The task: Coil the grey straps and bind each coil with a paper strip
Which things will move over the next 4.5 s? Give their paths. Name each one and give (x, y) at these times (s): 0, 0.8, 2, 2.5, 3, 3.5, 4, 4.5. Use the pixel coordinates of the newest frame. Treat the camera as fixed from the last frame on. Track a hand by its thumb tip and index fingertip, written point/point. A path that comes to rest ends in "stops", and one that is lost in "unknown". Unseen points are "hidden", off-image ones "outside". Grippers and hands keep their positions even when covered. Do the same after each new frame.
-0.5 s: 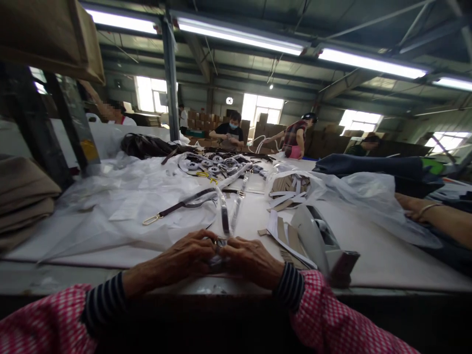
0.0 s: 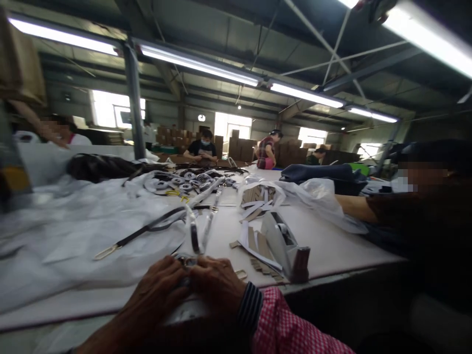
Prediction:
grey strap in plastic sleeve: (189, 265) hidden (216, 259) (214, 258) (212, 262) (214, 281) (207, 274) (211, 272)
paper strip: hidden (254, 245) (227, 269) (220, 272) (227, 279) (214, 270) (212, 267) (212, 266)
right hand: (188, 284)/(190, 281) (256, 256)/(254, 260) (229, 272)/(234, 289) (223, 272)/(229, 289) (239, 270)/(232, 258) (223, 293)/(216, 296) (219, 281)/(221, 287) (217, 278)/(211, 266)

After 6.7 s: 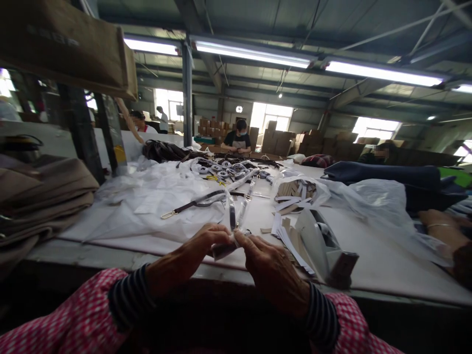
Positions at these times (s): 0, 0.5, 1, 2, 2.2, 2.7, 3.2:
grey strap in plastic sleeve: (225, 247) (235, 237) (246, 234) (248, 227) (255, 233) (256, 239) (253, 241)
paper strip: (230, 242) (239, 238) (249, 235) (249, 225) (257, 231) (260, 238) (254, 239)
left hand: (232, 239)/(227, 247) (241, 239)/(237, 244) (251, 237)/(245, 238) (251, 225)/(248, 235) (258, 231)/(252, 240) (261, 242)/(258, 248) (256, 241)/(250, 255)
right hand: (251, 251)/(233, 233) (329, 240)/(318, 232) (343, 243)/(343, 254) (354, 267)/(358, 278) (351, 279)/(362, 298) (267, 240)/(270, 259) (257, 243)/(251, 252)

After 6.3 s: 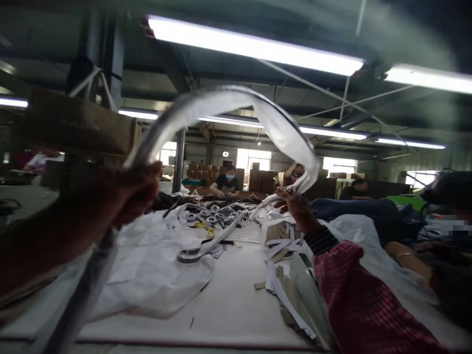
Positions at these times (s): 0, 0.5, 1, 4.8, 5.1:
grey strap in plastic sleeve: (229, 96) hidden outside outside outside
right hand: (274, 189)/(276, 194) (422, 242)/(403, 237) outside unknown

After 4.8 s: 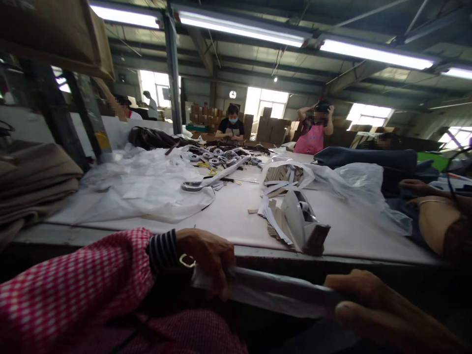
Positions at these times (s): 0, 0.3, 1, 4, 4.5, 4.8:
grey strap in plastic sleeve: (277, 292) (277, 255) (278, 248) (252, 272) (244, 238) (226, 237)
left hand: (227, 304)/(223, 298) (228, 252)/(217, 254) (224, 241)/(215, 251) (250, 260)/(243, 293) (252, 223)/(251, 229) (230, 207)/(231, 213)

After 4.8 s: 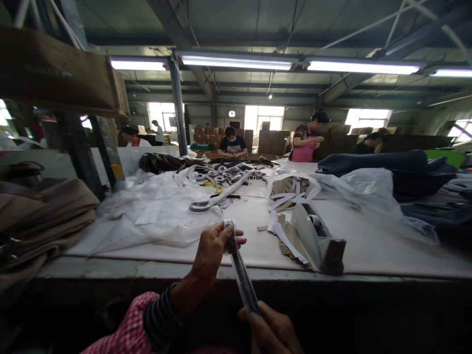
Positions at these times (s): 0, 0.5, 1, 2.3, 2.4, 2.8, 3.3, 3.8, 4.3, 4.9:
grey strap in plastic sleeve: (237, 261) (252, 298) (248, 246) (243, 249) (235, 256) (239, 286) (238, 282) (232, 262) (220, 248) (222, 235)
left hand: (239, 227)/(240, 234) (250, 306)/(238, 315) (253, 228)/(261, 241) (247, 258)/(243, 263) (242, 276)/(236, 273) (240, 296)/(226, 306) (234, 241)/(229, 284) (233, 238)/(234, 256) (217, 258)/(225, 249) (219, 254)/(226, 245)

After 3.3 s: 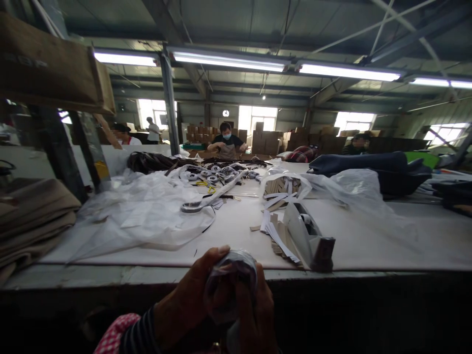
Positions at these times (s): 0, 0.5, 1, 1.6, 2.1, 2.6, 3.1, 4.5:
grey strap in plastic sleeve: (230, 283) (223, 263) (211, 249) (215, 235) (212, 234) (211, 240) (208, 242) (230, 243)
paper strip: hidden hidden hidden hidden hidden (273, 223) (274, 237) (247, 261)
left hand: (226, 242)/(220, 287) (224, 239)/(226, 257) (208, 259)/(217, 250) (211, 254)/(218, 246) (213, 253)/(217, 249) (215, 244)/(210, 246) (213, 231)/(213, 241) (233, 237)/(232, 244)
right hand: (235, 297)/(233, 278) (236, 256)/(231, 261) (218, 262)/(210, 245) (217, 250)/(213, 247) (213, 252)/(211, 248) (272, 229)/(273, 229) (279, 240)/(278, 242) (250, 250)/(243, 245)

